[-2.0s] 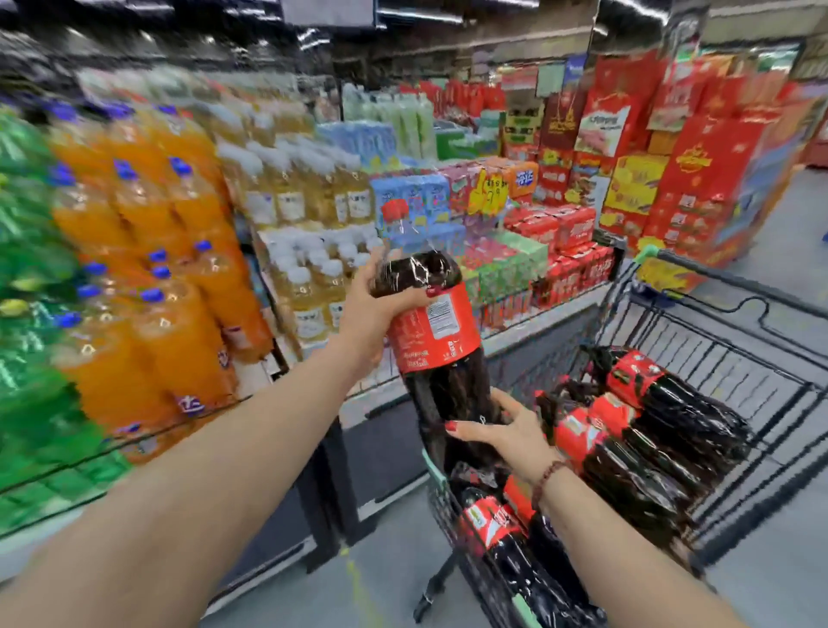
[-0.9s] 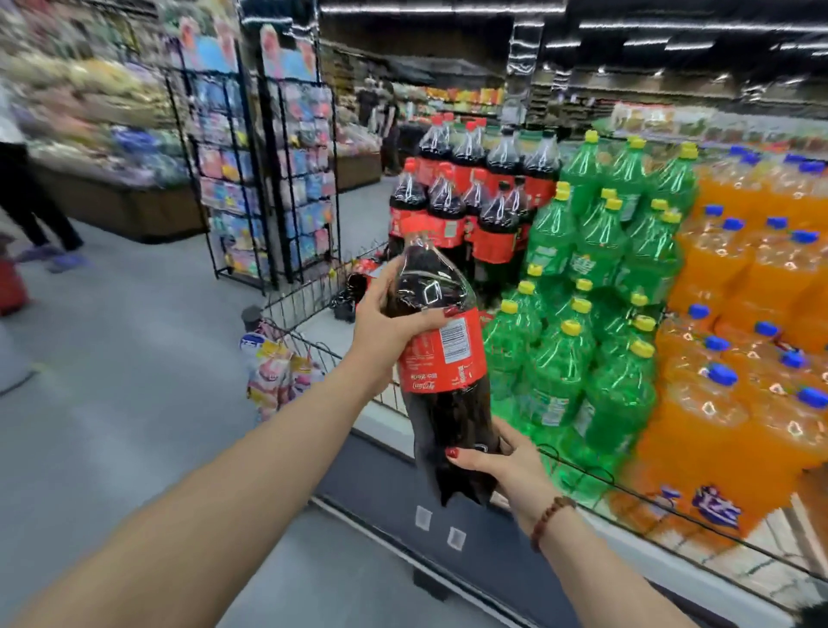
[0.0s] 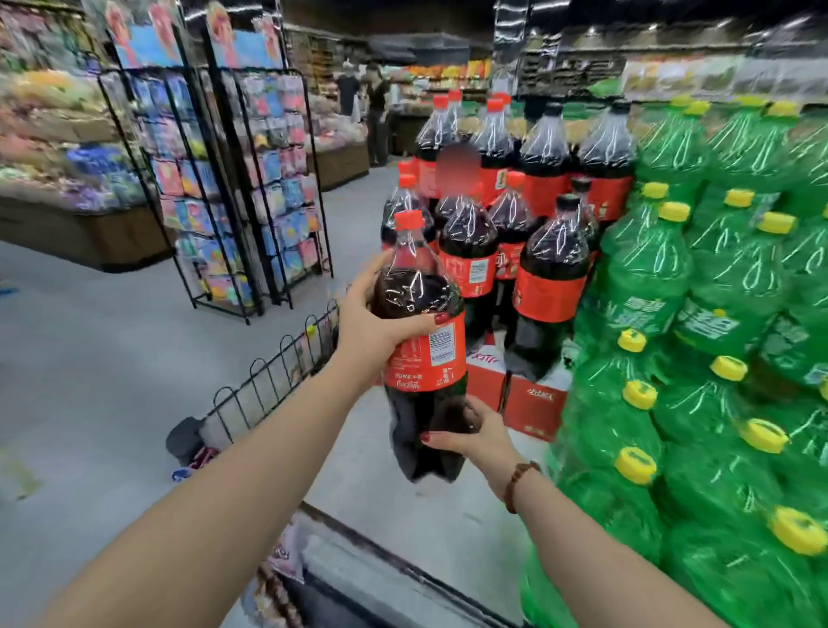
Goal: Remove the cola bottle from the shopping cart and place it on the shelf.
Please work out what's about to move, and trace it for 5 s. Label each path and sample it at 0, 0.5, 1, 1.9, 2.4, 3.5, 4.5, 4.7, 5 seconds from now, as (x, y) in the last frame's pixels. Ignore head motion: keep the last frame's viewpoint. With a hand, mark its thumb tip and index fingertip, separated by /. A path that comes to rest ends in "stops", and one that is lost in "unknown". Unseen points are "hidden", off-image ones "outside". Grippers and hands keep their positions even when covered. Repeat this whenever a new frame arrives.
red-capped cola bottle: (422, 352) (469, 333) (502, 365) (492, 376) (513, 378) (504, 371) hidden hidden hidden
left hand: (441, 327)/(401, 254) (488, 325)/(484, 270) (515, 384)/(528, 332) (492, 430)/(496, 373) (511, 445)/(511, 393) (494, 430)/(498, 402) unknown
right hand: (423, 445)/(439, 408) (463, 379)/(505, 342) (488, 401)/(522, 380) (511, 339)/(529, 318) (530, 335)/(539, 322) (514, 404)/(536, 388) unknown

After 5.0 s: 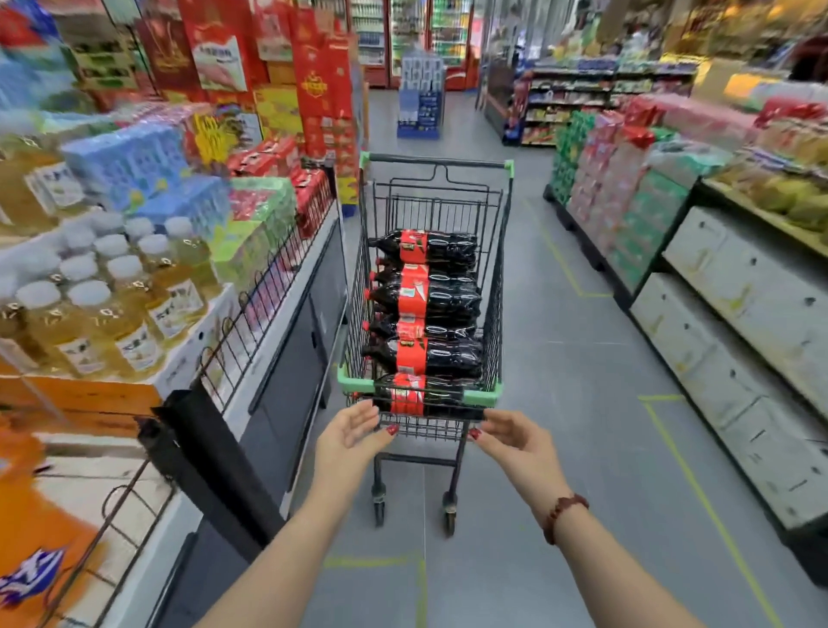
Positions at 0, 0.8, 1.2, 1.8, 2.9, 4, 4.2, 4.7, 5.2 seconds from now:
black-capped cola bottle: (426, 247) (426, 247) (426, 247) (419, 245) (416, 184) (58, 445) outside hidden hidden
left hand: (391, 432)/(375, 402) (417, 281)/(401, 269) (409, 241)/(393, 237) (400, 237)/(398, 249) (398, 177)/(381, 168) (22, 433)/outside unknown
right hand: (473, 435)/(480, 416) (475, 269)/(480, 262) (457, 232)/(465, 228) (443, 259)/(454, 231) (443, 220)/(454, 194) (215, 496)/(171, 424) outside unknown

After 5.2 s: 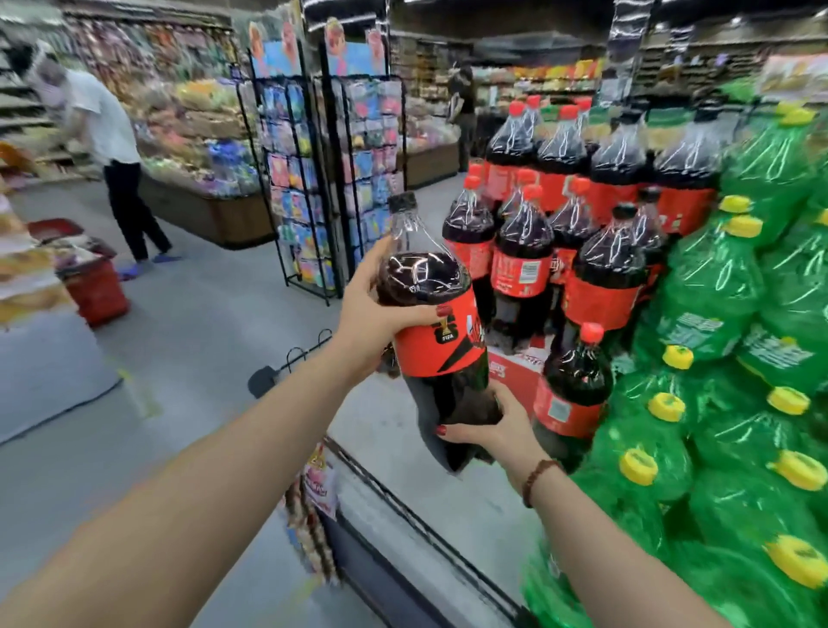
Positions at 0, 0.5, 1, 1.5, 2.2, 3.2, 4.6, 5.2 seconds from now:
black-capped cola bottle: (437, 339) (443, 335) (461, 361) (458, 363) (457, 353) (491, 338) (478, 358) hidden
left hand: (448, 319)/(400, 241) (457, 338)/(440, 276) (474, 370)/(479, 316) (472, 372)/(481, 322) (477, 381)/(488, 327) (507, 400)/(506, 357) (500, 489)/(497, 457) outside
right hand: (443, 437)/(463, 398) (440, 419)/(457, 394) (440, 437)/(468, 426) (448, 426)/(481, 415) (487, 312)/(501, 308) (518, 312)/(525, 301) (515, 489)/(536, 479) unknown

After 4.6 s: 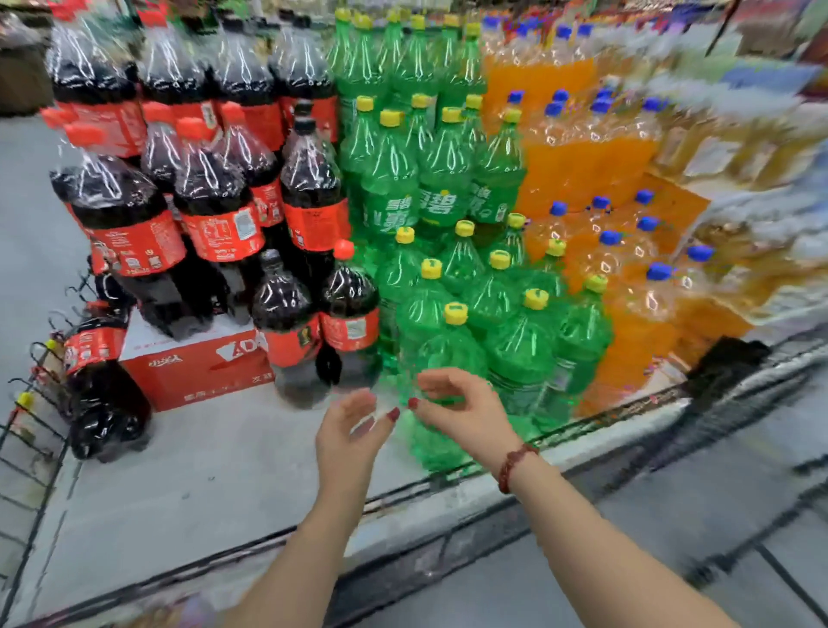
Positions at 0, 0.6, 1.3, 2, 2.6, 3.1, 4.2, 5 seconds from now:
left hand: (393, 415)/(374, 395) (810, 586)/(814, 540) outside outside outside outside outside outside
right hand: (409, 400)/(416, 380) outside outside outside outside outside outside outside

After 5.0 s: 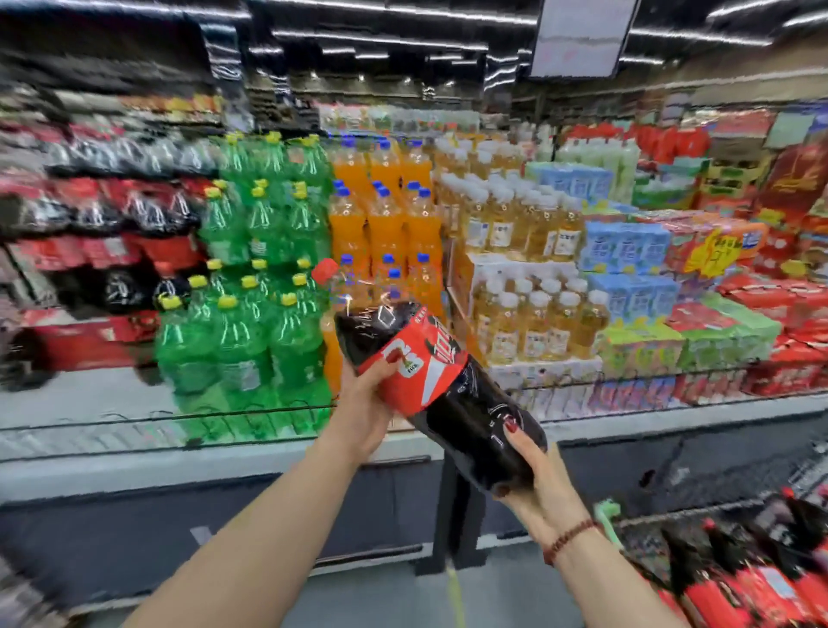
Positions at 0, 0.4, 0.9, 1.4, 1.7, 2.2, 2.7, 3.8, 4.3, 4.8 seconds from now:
red-capped cola bottle: (433, 382) (140, 384) outside outside outside (9, 288) (43, 309) (71, 319) stops
left hand: (411, 361)/(387, 329) (71, 370)/(85, 336) outside outside outside (21, 294)/(21, 270) (50, 318)/(55, 294) (78, 355)/(81, 338) (79, 352)/(80, 337) (65, 370)/(70, 365)
right hand: (495, 425)/(494, 411) (188, 420)/(216, 407) outside/(32, 389) (35, 332)/(36, 336) (43, 325)/(53, 332) outside (43, 282)/(49, 273) (52, 286)/(63, 275) (51, 285)/(67, 274) (66, 314)/(79, 300)

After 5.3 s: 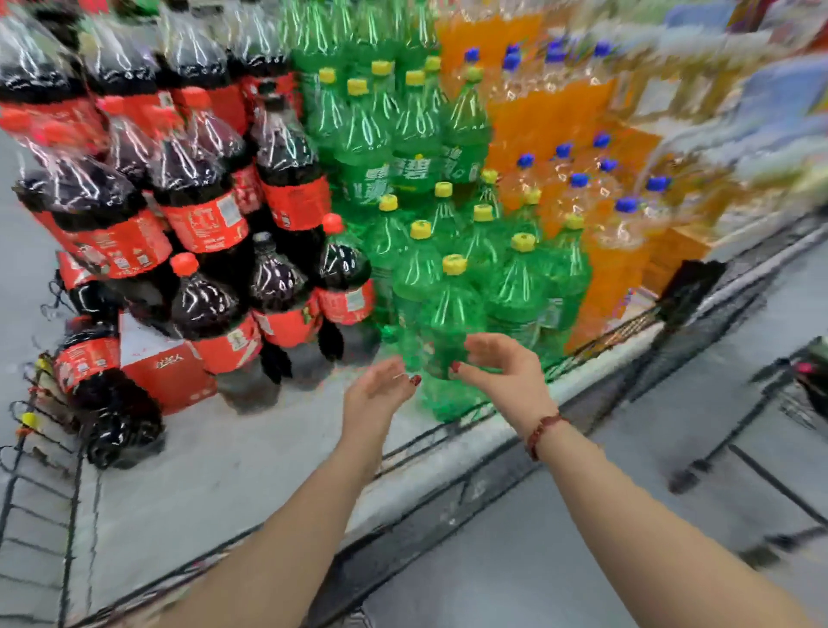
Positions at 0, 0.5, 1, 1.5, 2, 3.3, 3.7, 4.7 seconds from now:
left hand: (412, 386)/(403, 364) (722, 421)/(717, 391) outside outside outside outside outside outside
right hand: (450, 366)/(464, 342) (797, 441)/(818, 421) outside outside outside outside outside outside

